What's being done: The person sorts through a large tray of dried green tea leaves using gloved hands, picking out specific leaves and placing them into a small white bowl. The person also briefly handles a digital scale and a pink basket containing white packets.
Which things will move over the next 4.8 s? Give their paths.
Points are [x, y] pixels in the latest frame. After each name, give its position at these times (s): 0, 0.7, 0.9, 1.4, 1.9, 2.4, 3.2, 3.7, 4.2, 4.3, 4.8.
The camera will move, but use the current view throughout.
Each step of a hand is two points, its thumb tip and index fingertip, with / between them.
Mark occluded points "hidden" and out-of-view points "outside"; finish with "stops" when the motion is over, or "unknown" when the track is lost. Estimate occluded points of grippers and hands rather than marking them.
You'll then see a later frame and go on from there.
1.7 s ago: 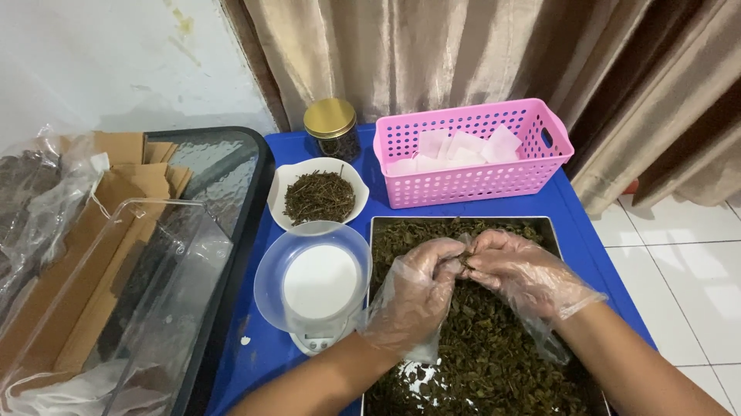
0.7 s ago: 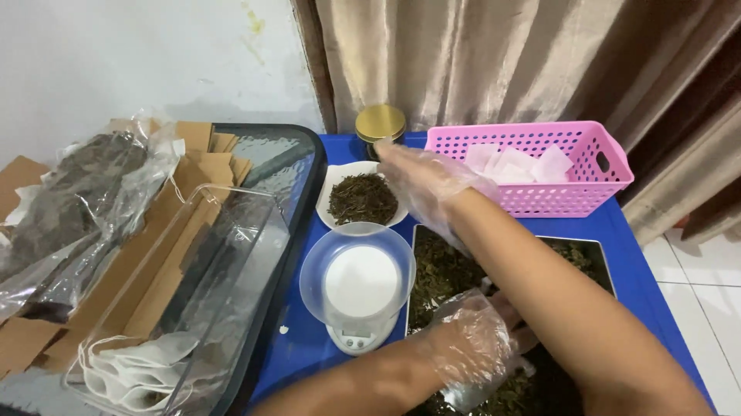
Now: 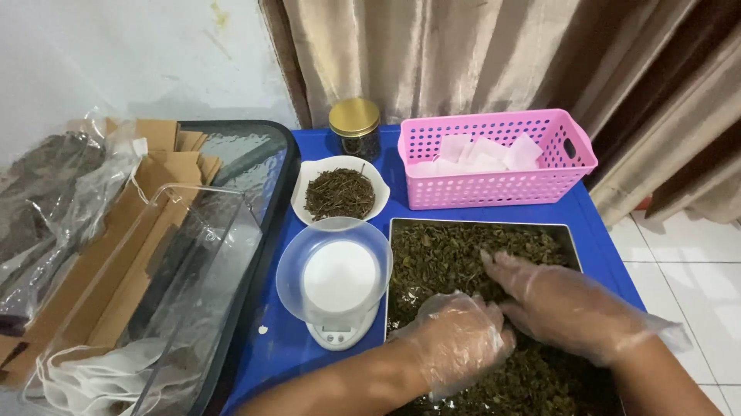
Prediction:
pile of dried green tea leaves: [486, 306] [488, 313] [490, 317] [501, 320] [504, 311] [504, 318] [508, 319] [501, 328] [498, 316] stops
left hand: [465, 356]/[483, 347] [526, 383]/[502, 351] [521, 375]/[500, 339] [486, 307]/[478, 311] [528, 385]/[522, 371] [490, 306]/[482, 262] [457, 303]/[480, 281] [445, 296]/[455, 287] [460, 346]/[451, 341] [445, 408]/[478, 339] [498, 386]/[507, 368]
right hand: [497, 306]/[481, 259] [498, 332]/[496, 301] [482, 298]/[461, 258] [529, 316]/[512, 271] [519, 271]/[502, 250] [532, 342]/[527, 329] [518, 267]/[501, 271] [492, 327]/[456, 298] [500, 285]/[480, 276] [492, 298]/[465, 263] [476, 274]/[504, 292]

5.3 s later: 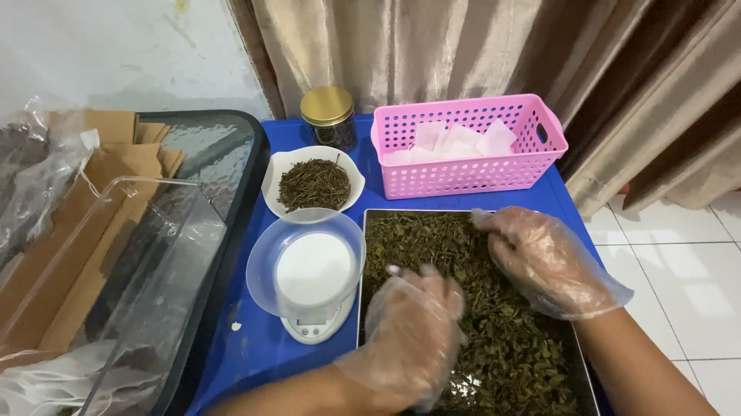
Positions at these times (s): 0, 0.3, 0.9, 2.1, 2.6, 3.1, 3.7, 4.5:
left hand: [436, 332]/[434, 294] [459, 345]/[441, 286] [438, 317]/[435, 305] [447, 281]/[444, 274] [456, 291]/[442, 278] [455, 283]/[439, 289] [463, 297]/[454, 272] [424, 260]/[428, 267]
right hand: [492, 236]/[475, 220] [482, 271]/[465, 250] [461, 266]/[443, 236] [464, 257]/[449, 244] [471, 240]/[459, 240] [476, 235]/[466, 228] [471, 263]/[452, 244] [483, 237]/[470, 226]

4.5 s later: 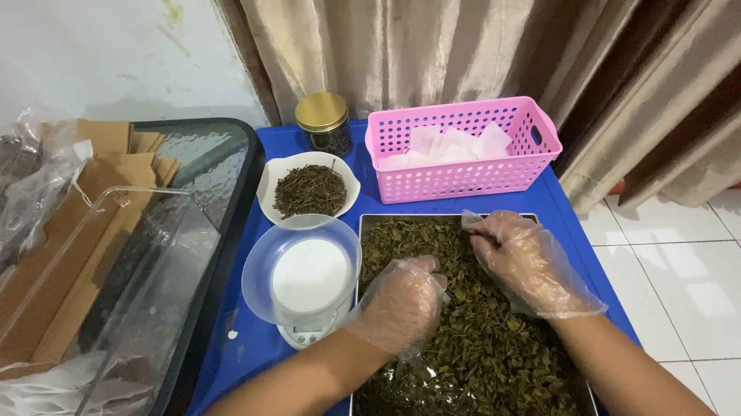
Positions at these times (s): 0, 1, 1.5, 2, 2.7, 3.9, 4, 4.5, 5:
pinch of dried tea stems: hidden hidden hidden [450, 247] [445, 251] [467, 241] hidden hidden hidden
left hand: [419, 264]/[422, 271] [456, 302]/[444, 280] [451, 301]/[441, 287] [456, 275]/[449, 248] [437, 258]/[438, 241] [425, 258]/[433, 245] [423, 263]/[439, 251] [429, 294]/[417, 255] [446, 270]/[453, 268]
right hand: [476, 240]/[463, 229] [480, 250]/[461, 241] [462, 263]/[444, 245] [453, 257]/[443, 247] [456, 250]/[440, 242] [473, 232]/[464, 215] [482, 234]/[465, 220] [469, 235]/[455, 234] [458, 260]/[457, 265]

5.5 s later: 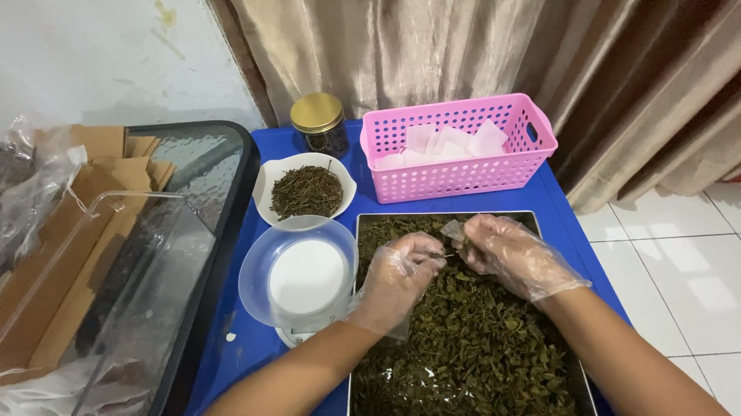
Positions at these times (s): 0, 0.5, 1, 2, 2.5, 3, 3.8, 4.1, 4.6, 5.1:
pile of dried green tea leaves: [463, 312] [463, 312] [463, 312] [463, 312] [463, 312] [465, 311] [468, 314] [468, 313] [475, 322] [456, 321]
pinch of dried tea stems: [446, 254] [448, 251] [445, 242] [447, 243] hidden hidden hidden hidden [479, 243] hidden
left hand: [435, 261]/[441, 246] [435, 261]/[438, 238] [434, 259]/[435, 237] [433, 255]/[438, 239] [437, 270]/[449, 247] [471, 317]/[461, 277] [471, 317]/[458, 278] [468, 318]/[458, 285] [475, 311]/[482, 295] [438, 339]/[476, 308]
right hand: [468, 226]/[458, 242] [464, 233]/[455, 240] [467, 237]/[452, 241] [484, 227]/[481, 232] [489, 211]/[490, 209] [499, 200]/[513, 222] [485, 275]/[507, 293] [481, 276]/[493, 300] [477, 246]/[471, 249] [340, 187]/[348, 199]

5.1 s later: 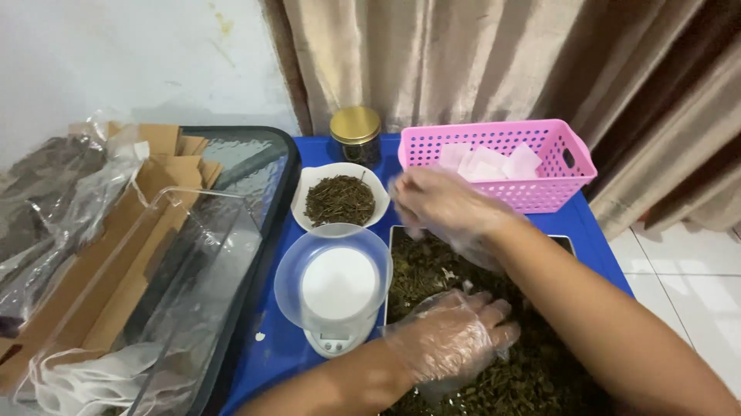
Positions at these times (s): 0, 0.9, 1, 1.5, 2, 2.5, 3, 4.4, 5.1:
pile of dried green tea leaves: [492, 341] [498, 326] [499, 320] [500, 318] [500, 326] [505, 333] [500, 330] [511, 341] [507, 335]
left hand: [471, 358]/[512, 330] [493, 357]/[503, 353] [496, 360]/[502, 354] [500, 371]/[487, 364] [502, 374]/[504, 377] [524, 336]/[493, 343] [513, 359]/[482, 284] [512, 340]/[514, 314] [491, 303]/[481, 277]
right hand: [393, 199]/[402, 212] [465, 299]/[437, 254] [470, 301]/[440, 274] [430, 288]/[409, 243] [431, 300]/[432, 311] [558, 340]/[517, 306] [515, 388]/[514, 268] [540, 280]/[523, 268] [526, 275]/[516, 254]

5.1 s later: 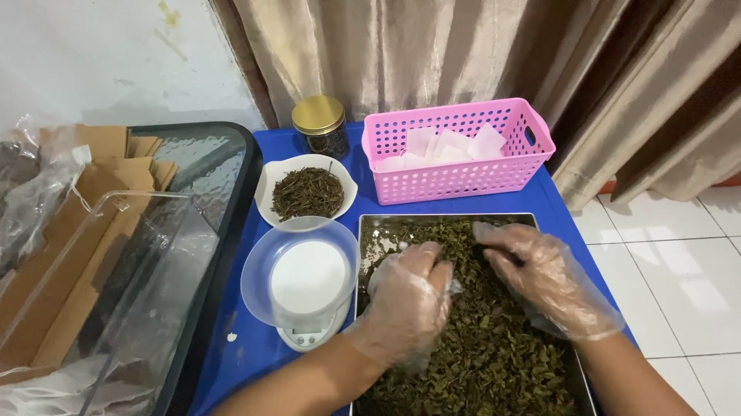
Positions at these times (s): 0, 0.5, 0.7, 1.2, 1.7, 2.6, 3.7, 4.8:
left hand: [454, 284]/[444, 259] [443, 295]/[439, 300] [453, 301]/[447, 307] [453, 287]/[425, 249] [450, 292]/[420, 253] [481, 308]/[458, 307] [490, 377]/[488, 348] [433, 277]/[448, 238]
right hand: [485, 254]/[474, 234] [473, 260]/[463, 248] [484, 253]/[474, 250] [487, 251]/[483, 253] [494, 254]/[479, 241] [492, 263]/[480, 259] [480, 279]/[463, 271] [488, 293]/[474, 293]

